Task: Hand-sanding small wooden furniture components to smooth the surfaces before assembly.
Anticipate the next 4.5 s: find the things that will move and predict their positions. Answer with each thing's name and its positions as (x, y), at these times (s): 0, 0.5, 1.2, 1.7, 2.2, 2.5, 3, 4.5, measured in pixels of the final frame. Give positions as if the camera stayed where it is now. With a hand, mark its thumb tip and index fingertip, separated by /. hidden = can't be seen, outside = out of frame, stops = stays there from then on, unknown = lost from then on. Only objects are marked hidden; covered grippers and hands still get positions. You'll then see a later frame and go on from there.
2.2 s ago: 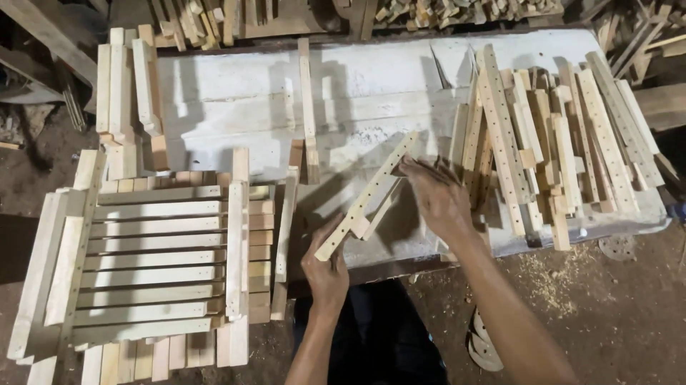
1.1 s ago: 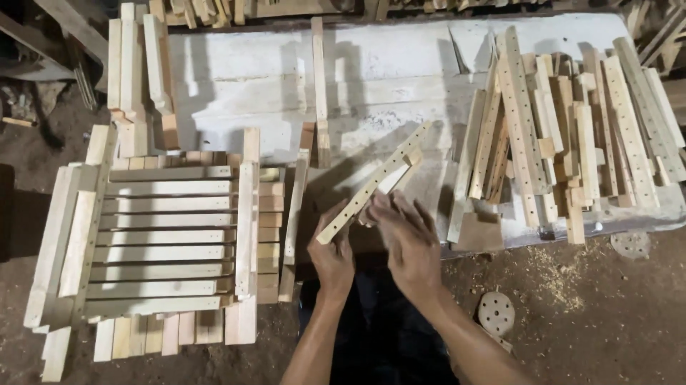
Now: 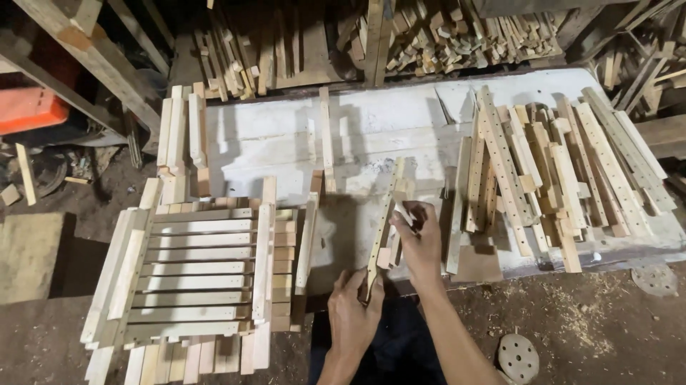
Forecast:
drilled wooden rail with handle: (386, 227) (365, 181) (344, 142) (338, 137) (341, 144) stops
drilled wooden rail with handle: (506, 156) (506, 156) (506, 156) (506, 156) (506, 156) (506, 156) (504, 153) (392, 217)
small piece of sandpaper: (403, 212) (362, 165) (334, 124) (326, 125) (359, 120) (421, 141) (565, 173) (393, 256)
left hand: (378, 279)/(375, 270) (380, 250)/(363, 220) (355, 210)/(348, 181) (360, 212)/(350, 186) (359, 223)/(362, 192) (413, 218)/(413, 195) (498, 218)/(500, 182) (383, 272)/(385, 242)
right hand: (391, 214)/(406, 205) (367, 176)/(366, 164) (338, 134)/(340, 122) (332, 135)/(333, 120) (350, 123)/(359, 119) (410, 146)/(420, 145) (550, 179)/(560, 171) (387, 260)/(386, 232)

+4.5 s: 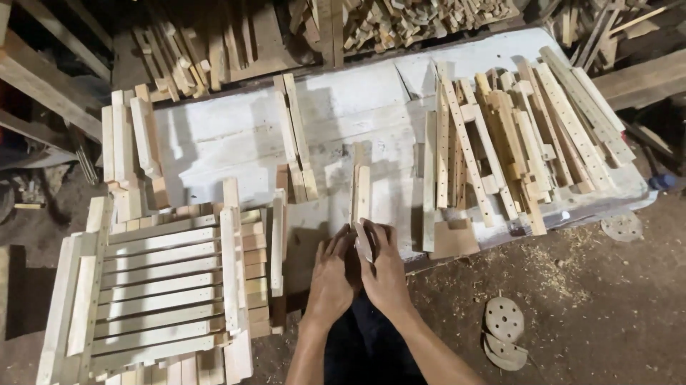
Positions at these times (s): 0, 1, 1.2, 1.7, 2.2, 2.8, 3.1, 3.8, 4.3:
small piece of sandpaper: (364, 242) (355, 198) (352, 204) (354, 201) (379, 167) (345, 207) (353, 199) (347, 203) (377, 167)
left hand: (357, 259)/(357, 228) (343, 244)/(336, 233) (338, 265)/(334, 236) (343, 249)/(335, 234) (346, 241)/(334, 230) (333, 258)/(338, 238) (339, 252)/(339, 232) (330, 259)/(339, 241) (343, 241)/(336, 229)
right hand: (359, 247)/(355, 218) (364, 214)/(346, 202) (366, 227)/(340, 210) (373, 215)/(344, 207) (378, 187)/(367, 171) (352, 225)/(333, 217) (362, 220)/(342, 204) (367, 232)/(336, 219) (381, 192)/(366, 172)

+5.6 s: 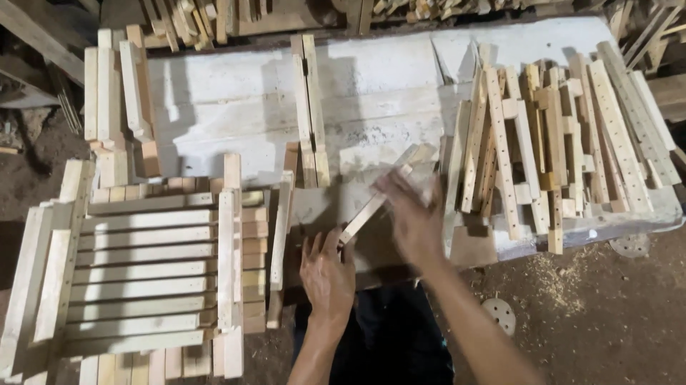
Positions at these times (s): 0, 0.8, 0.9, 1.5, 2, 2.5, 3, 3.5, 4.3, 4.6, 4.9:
small piece of sandpaper: (389, 179) (395, 168) (355, 201) (402, 164) (354, 206) (392, 169) (388, 195) (402, 209) (384, 217) (386, 213) (372, 224)
left hand: (350, 239)/(342, 228) (352, 240)/(343, 231) (328, 264)/(340, 234) (348, 242)/(344, 228) (325, 257)/(340, 240) (349, 239)/(342, 227) (345, 250)/(345, 229) (351, 261)/(353, 236) (349, 252)/(338, 217) stops
right hand: (385, 198)/(377, 177) (391, 189)/(385, 165) (371, 226)/(345, 205) (399, 192)/(392, 166) (355, 238)/(338, 220) (390, 191)/(378, 172) (395, 219)/(377, 195) (405, 236)/(397, 210) (384, 238)/(368, 223) (386, 230)/(371, 215) (385, 243)/(366, 229)

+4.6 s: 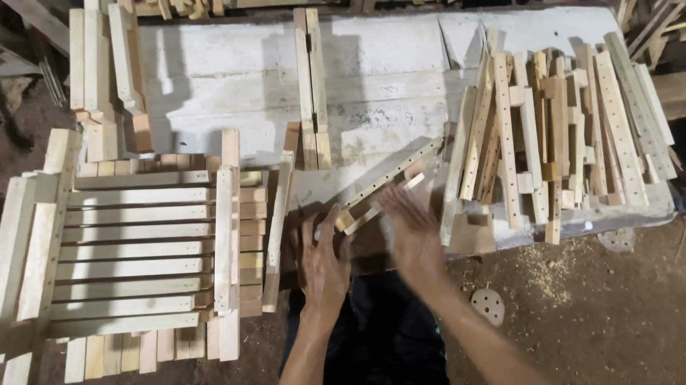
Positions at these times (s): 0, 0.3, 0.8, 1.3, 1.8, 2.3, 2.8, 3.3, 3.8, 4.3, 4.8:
small piece of sandpaper: (390, 196) (375, 207) (417, 176) (378, 210) (410, 186) (376, 214) (409, 188) (427, 173) (425, 176) (359, 221) (401, 196)
left hand: (347, 236)/(338, 199) (348, 237)/(345, 199) (357, 232)/(346, 199) (358, 234)/(344, 198) (360, 230)/(346, 190) (350, 237)/(347, 194) (360, 233)/(350, 195) (362, 231)/(349, 194) (360, 233)/(350, 199) (344, 234)/(331, 195) (357, 235)/(342, 204)
right hand: (390, 213)/(374, 198) (388, 227)/(368, 212) (429, 200)/(412, 177) (389, 228)/(369, 213) (420, 205)/(401, 184) (382, 234)/(367, 219) (419, 209)/(397, 189) (428, 189)/(415, 177) (431, 193)/(408, 178) (362, 242)/(352, 222) (407, 220)/(388, 198)

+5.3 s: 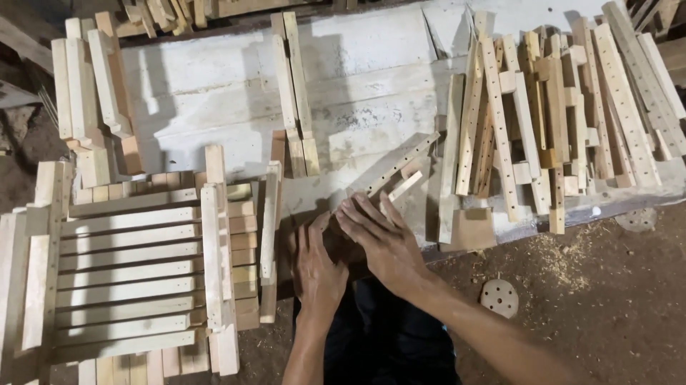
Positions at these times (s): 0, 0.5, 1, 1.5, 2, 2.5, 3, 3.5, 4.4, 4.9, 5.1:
drilled wooden rail with handle: (381, 182) (378, 184) (377, 184) (376, 181) (373, 182) (367, 189) (372, 180) (378, 177) (371, 192) (370, 207) (373, 210)
small piece of sandpaper: (352, 207) (411, 155) (416, 148) (357, 196) (356, 188) (379, 173) (360, 187) (419, 137) (378, 176) (365, 202) (370, 215)
left hand: (342, 250)/(330, 215) (349, 239)/(330, 217) (350, 240)/(328, 217) (340, 252)/(329, 217) (341, 249)/(325, 213) (337, 245)/(298, 218) (335, 247)/(304, 205) (323, 243)/(327, 222) (323, 244)/(316, 232) (325, 258)/(293, 238) (338, 248)/(319, 216)
right hand: (359, 232)/(338, 208) (421, 177)/(395, 149) (433, 171)/(405, 140) (368, 219)/(343, 202) (360, 212)/(341, 194) (383, 194)/(369, 177) (364, 213)/(345, 191) (419, 156)/(409, 140) (390, 209)/(369, 188) (383, 238)/(366, 214) (384, 242)/(364, 220)

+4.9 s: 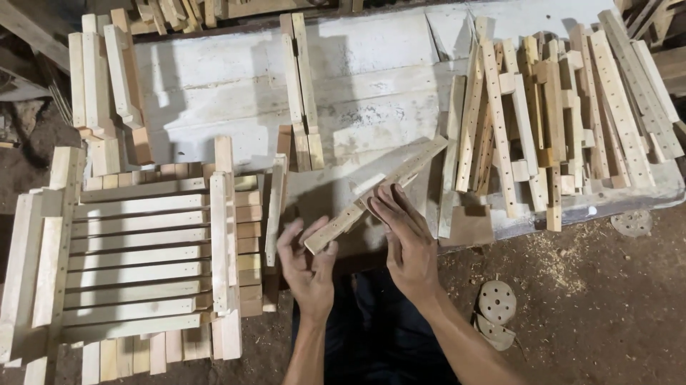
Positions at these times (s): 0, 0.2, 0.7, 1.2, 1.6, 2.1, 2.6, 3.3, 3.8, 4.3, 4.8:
drilled wooden rail with handle: (377, 194) (379, 197) (374, 200) (376, 204) (377, 203) (376, 204) (376, 203) (357, 222) stops
small piece of sandpaper: (372, 188) (377, 202) (400, 171) (412, 167) (388, 180) (435, 139) (373, 182) (420, 158) (372, 193) (311, 234) (296, 246)
left hand: (333, 243)/(302, 223) (345, 234)/(327, 204) (348, 227)/(349, 211) (365, 223)/(359, 225) (356, 222)/(361, 226) (362, 225)/(362, 226) (344, 236)/(355, 217) (356, 237)/(343, 231) (340, 229)/(337, 239) (346, 231)/(341, 236) (341, 235)/(335, 236)
right hand: (389, 224)/(374, 200) (391, 228)/(371, 206) (410, 194)/(393, 172) (409, 190)/(401, 171) (393, 206)/(381, 185) (399, 199)/(384, 180) (380, 209)/(361, 183) (423, 183)/(416, 153) (380, 220)/(361, 197) (319, 259)/(300, 246) (312, 279)/(289, 258)

